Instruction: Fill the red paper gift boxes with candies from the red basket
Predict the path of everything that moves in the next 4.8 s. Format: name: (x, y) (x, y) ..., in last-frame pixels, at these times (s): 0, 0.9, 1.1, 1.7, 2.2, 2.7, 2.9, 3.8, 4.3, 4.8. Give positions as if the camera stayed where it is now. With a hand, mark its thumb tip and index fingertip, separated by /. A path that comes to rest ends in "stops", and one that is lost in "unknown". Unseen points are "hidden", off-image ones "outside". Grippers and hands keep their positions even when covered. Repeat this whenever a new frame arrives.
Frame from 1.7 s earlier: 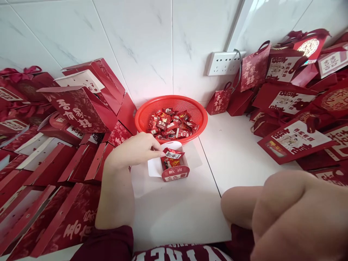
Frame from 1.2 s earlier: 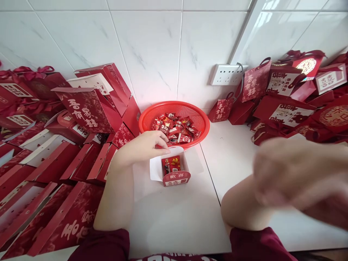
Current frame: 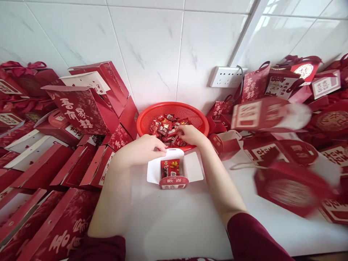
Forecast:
red gift box with white lining: (173, 172) (172, 186) (171, 186) (167, 177) (166, 173) stops
pink and dark red candy packet: hidden hidden hidden hidden (168, 130) (192, 130) (188, 132) (182, 145) (177, 154) hidden
left hand: (166, 154)/(166, 157) (167, 166)/(163, 177) (163, 163)/(162, 173) (160, 155)/(159, 161) (159, 151)/(158, 155) (160, 151)/(161, 157) (161, 149)/(162, 154) (160, 152)/(161, 157) (162, 152)/(160, 155) (167, 153)/(162, 156)
right hand: (183, 136)/(176, 134) (191, 130)/(188, 133) (193, 127)/(190, 130) (174, 145)/(174, 147) (172, 134)/(174, 141) (203, 136)/(198, 143) (200, 137)/(196, 145) (194, 150)/(194, 159) (188, 155)/(189, 165) (194, 147)/(190, 136)

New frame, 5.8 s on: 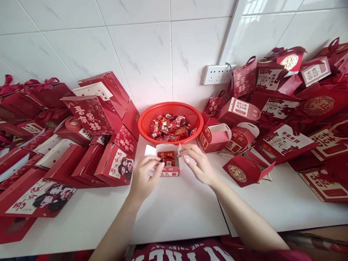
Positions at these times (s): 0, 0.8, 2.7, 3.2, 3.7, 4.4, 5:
red gift box with white lining: (167, 161) (174, 166) (4, 143) hidden hidden (57, 101) (57, 101)
red gift box with white lining: (215, 137) (215, 137) (215, 137) (215, 137) (215, 137) (209, 139) (170, 152)
left hand: (161, 164)/(162, 165) (172, 186)/(175, 181) (18, 145)/outside unknown
right hand: (184, 159)/(178, 158) (177, 149)/(171, 144) (184, 163)/(181, 160) (184, 162)/(181, 156) (187, 156)/(183, 152) (215, 133)/(213, 134) (206, 151)/(190, 150)

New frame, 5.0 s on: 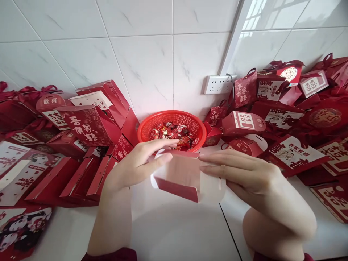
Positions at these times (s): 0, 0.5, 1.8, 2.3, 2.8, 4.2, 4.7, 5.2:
red gift box with white lining: (179, 176) (176, 168) (182, 131) (180, 138) (183, 181) (167, 181) stops
red packet with black character: hidden hidden hidden hidden hidden (177, 138) (174, 145) (174, 161)
left hand: (172, 158)/(179, 140) (161, 147)/(147, 157) (177, 151)/(174, 157) (165, 141)/(153, 152) (157, 171)/(149, 164) (171, 150)/(167, 145) (171, 143)/(171, 148) (170, 148)/(168, 153)
right hand: (220, 172)/(202, 171) (221, 155)/(203, 160) (192, 135)/(201, 149) (193, 141)/(204, 157) (190, 163)/(192, 161) (179, 138)/(180, 135) (177, 145)/(176, 148) (177, 163)/(172, 155)

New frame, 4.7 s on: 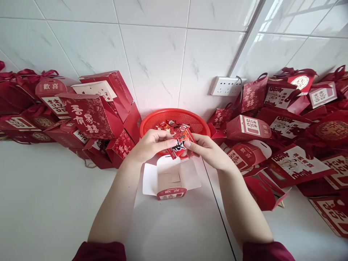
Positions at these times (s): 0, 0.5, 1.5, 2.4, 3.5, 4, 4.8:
red packet with black character: (179, 144) (178, 161) (172, 178) stops
orange-red and gold snack packet: hidden hidden hidden (181, 130) hidden (175, 184) (173, 189)
left hand: (179, 142)/(178, 146) (177, 147)/(173, 151) (168, 162)/(157, 163) (176, 144)/(166, 152) (169, 134)/(171, 142) (167, 167)/(159, 169) (168, 161)/(158, 162)
right hand: (185, 144)/(183, 147) (183, 163)/(178, 155) (180, 144)/(180, 140) (185, 132)/(186, 131) unknown

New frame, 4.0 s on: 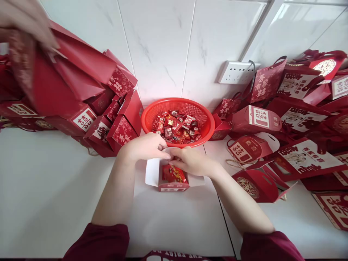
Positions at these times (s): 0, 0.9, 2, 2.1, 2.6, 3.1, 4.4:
red gift box with white lining: (173, 175) (176, 170) (175, 167) (175, 167) (175, 166) (175, 168) hidden
right hand: (174, 162)/(171, 165) (178, 173)/(174, 180) (183, 131)/(183, 130) (183, 131)/(183, 129) (182, 132)/(183, 131) (181, 137)/(178, 134) (203, 149)/(194, 144)

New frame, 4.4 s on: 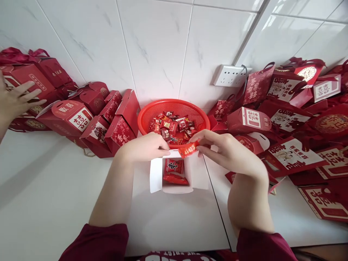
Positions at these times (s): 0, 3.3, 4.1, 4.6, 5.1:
red gift box with white lining: hidden (175, 164) (186, 176) (180, 175) (177, 180)

